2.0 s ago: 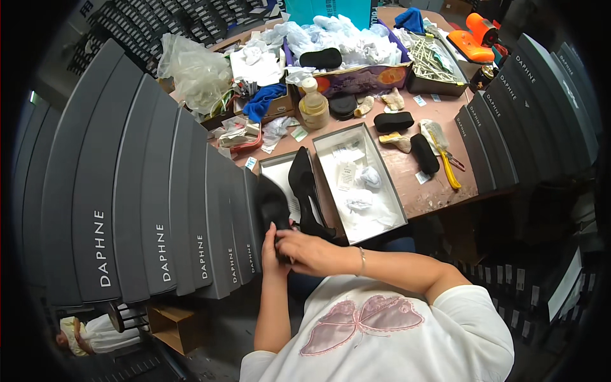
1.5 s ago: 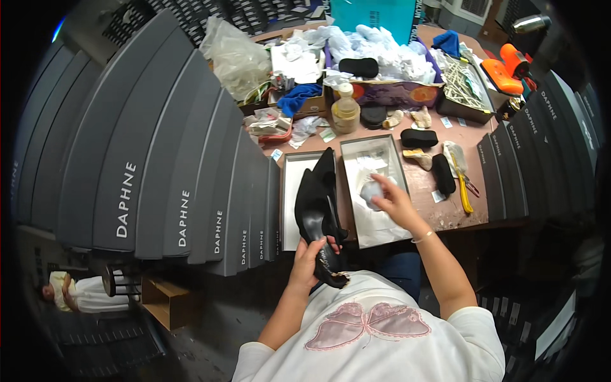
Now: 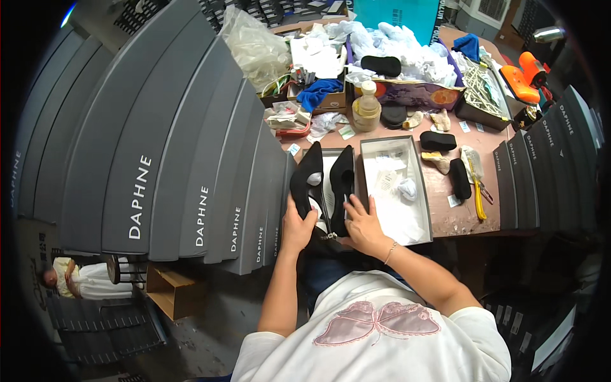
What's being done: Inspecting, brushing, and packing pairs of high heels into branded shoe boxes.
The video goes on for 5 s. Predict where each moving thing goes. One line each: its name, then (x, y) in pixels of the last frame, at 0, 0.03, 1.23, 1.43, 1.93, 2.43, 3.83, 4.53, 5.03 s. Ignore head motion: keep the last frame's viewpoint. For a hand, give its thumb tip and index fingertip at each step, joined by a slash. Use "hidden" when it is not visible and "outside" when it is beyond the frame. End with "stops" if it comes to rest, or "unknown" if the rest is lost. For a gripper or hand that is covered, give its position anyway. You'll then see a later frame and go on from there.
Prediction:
black high-heeled shoe: (306, 188) (310, 186) (316, 194) (316, 194) (316, 194) (316, 194) (316, 194) (316, 194) (327, 196)
black high-heeled shoe: (342, 186) (341, 186) (333, 223) (339, 226) (353, 221) (343, 239) (360, 237) (394, 230) (405, 197)
crumpled white paper ball: (314, 179) (317, 177) (325, 182) (326, 183) (326, 183) (326, 183) (326, 183) (326, 183) (332, 182)
crumpled white paper ball: (408, 189) (408, 189) (408, 189) (408, 189) (408, 189) (408, 189) (357, 220) (387, 208) (400, 186)
white toe insert: hidden hidden hidden (398, 162) (400, 171) (346, 243) hidden hidden hidden
left hand: (313, 209)/(298, 192) (313, 204)/(294, 184) (307, 210)/(347, 217) (318, 210)/(356, 219) (325, 203)/(364, 213) (328, 229)/(351, 231) (353, 229)/(361, 223) (385, 231)/(391, 219) (330, 203)/(327, 194)
right hand: (347, 237)/(351, 216) (342, 238)/(347, 222) (400, 209)/(399, 198) (401, 169)/(397, 161) (408, 178)/(403, 171) (359, 264)/(350, 237) (363, 235)/(363, 210) (386, 209)/(387, 174) (352, 197)/(352, 189)

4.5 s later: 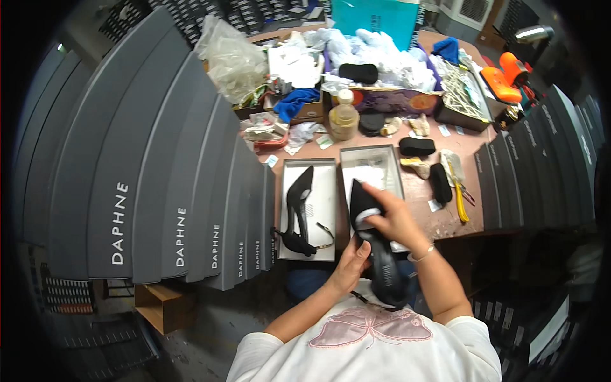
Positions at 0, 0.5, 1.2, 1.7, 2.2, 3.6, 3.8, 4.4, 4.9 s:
black high-heeled shoe: (296, 208) (307, 207) (313, 219) (321, 224) (329, 226) (320, 241) (337, 240) (304, 205) (290, 196)
black high-heeled shoe: (375, 239) (386, 207) stops
crumpled white paper ball: (305, 194) (311, 192) (304, 187) (298, 183) (298, 183) (318, 223) (334, 220) (310, 194) (295, 179)
crumpled white paper ball: (368, 219) (381, 194) stops
white toe insert: hidden hidden (376, 166) (379, 158) (329, 222) hidden hidden hidden hidden
yellow-handled brush: (458, 192) (458, 192) (458, 192) (458, 192) (458, 192) (458, 192) (458, 192) (458, 192) (465, 179)
left hand: (365, 242)/(371, 229) (310, 214)/(307, 205) (292, 216)/(322, 228) (300, 220)/(329, 231) (303, 233)/(330, 222) (303, 238)/(331, 244) (318, 242)/(340, 241) (304, 210)/(293, 188) (285, 203)/(272, 186)
right hand: (367, 219)/(366, 184) (332, 208)/(331, 199) (377, 175)/(379, 175) (386, 156)/(390, 159) (334, 242)/(336, 240) (325, 239)/(322, 214) (325, 229)/(330, 183) (462, 199)/(470, 187) (467, 193)/(476, 179)

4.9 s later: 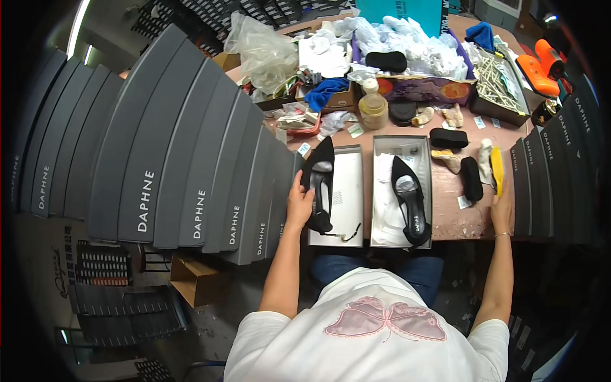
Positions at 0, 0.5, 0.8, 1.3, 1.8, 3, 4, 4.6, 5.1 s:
black high-heeled shoe: (319, 183) (355, 230) (327, 222) (319, 131) (321, 164) (355, 269) (363, 266) (354, 264) (352, 258)
yellow-handled brush: (496, 174) (390, 167) (396, 157) (436, 151) (420, 142) (446, 194) (349, 232) (363, 249) (409, 196)
off-white rag: (485, 162) (369, 134) (373, 130) (349, 127) hidden (320, 141) stops
left hand: (313, 190)/(301, 173) (363, 230)/(373, 237) (334, 215)/(347, 206) (319, 119)/(334, 127) (325, 166)/(345, 173) (329, 248)/(381, 255) (328, 245)/(379, 265) (325, 246)/(371, 268) (315, 246)/(367, 266)
right hand: (500, 190)/(510, 175) (388, 179)/(384, 168) (405, 174)/(404, 156) (447, 188)/(452, 168) (426, 177)/(425, 162) (457, 213)/(443, 194) (373, 255)/(356, 226) (395, 266)/(373, 243) (431, 215)/(419, 199)

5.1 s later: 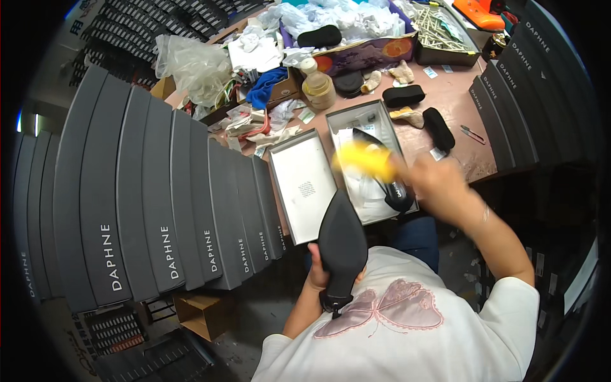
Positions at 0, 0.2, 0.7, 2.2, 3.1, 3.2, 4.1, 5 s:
black high-heeled shoe: (342, 248) (336, 232) (299, 179) (305, 181) stops
black high-heeled shoe: (387, 177) (387, 177) (387, 177) (323, 223) (363, 232) (359, 238) (366, 213) (345, 236)
yellow-handled brush: (380, 166) (359, 234) (375, 194) (373, 186) (370, 265) (417, 150) (479, 121) (479, 121)
black oblong sponge: (438, 129) (438, 129) (438, 129) (438, 129) (438, 129) (438, 129) (359, 220) (365, 262)
left hand: (300, 248)/(361, 250) (299, 228)/(356, 231) (285, 159)/(309, 162) (329, 223)/(337, 227) (372, 268)/(372, 258) (372, 269)/(372, 260) (376, 244)/(380, 234) (320, 235)/(361, 234)
right hand: (410, 178)/(392, 166) (396, 231)/(371, 227) (389, 219)/(396, 202) (405, 204)/(386, 183) (413, 239)/(390, 234) (447, 169)/(430, 151) (388, 207)/(372, 205) (389, 272)/(374, 272)

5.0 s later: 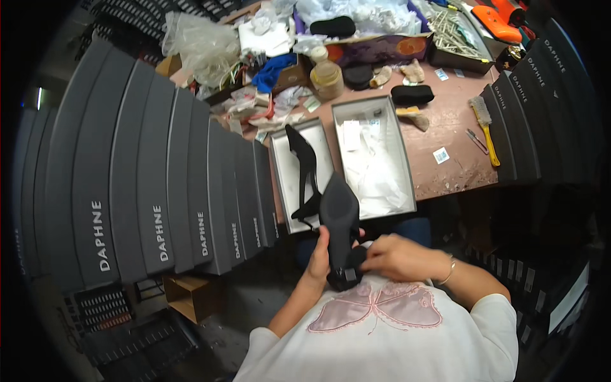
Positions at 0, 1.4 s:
black high-heeled shoe: (340, 227) (373, 149)
black oblong sponge: (358, 257) (365, 66)
left hand: (315, 225)/(357, 227) (324, 188)/(325, 175)
right hand: (381, 269)/(366, 268) (373, 74)/(366, 62)

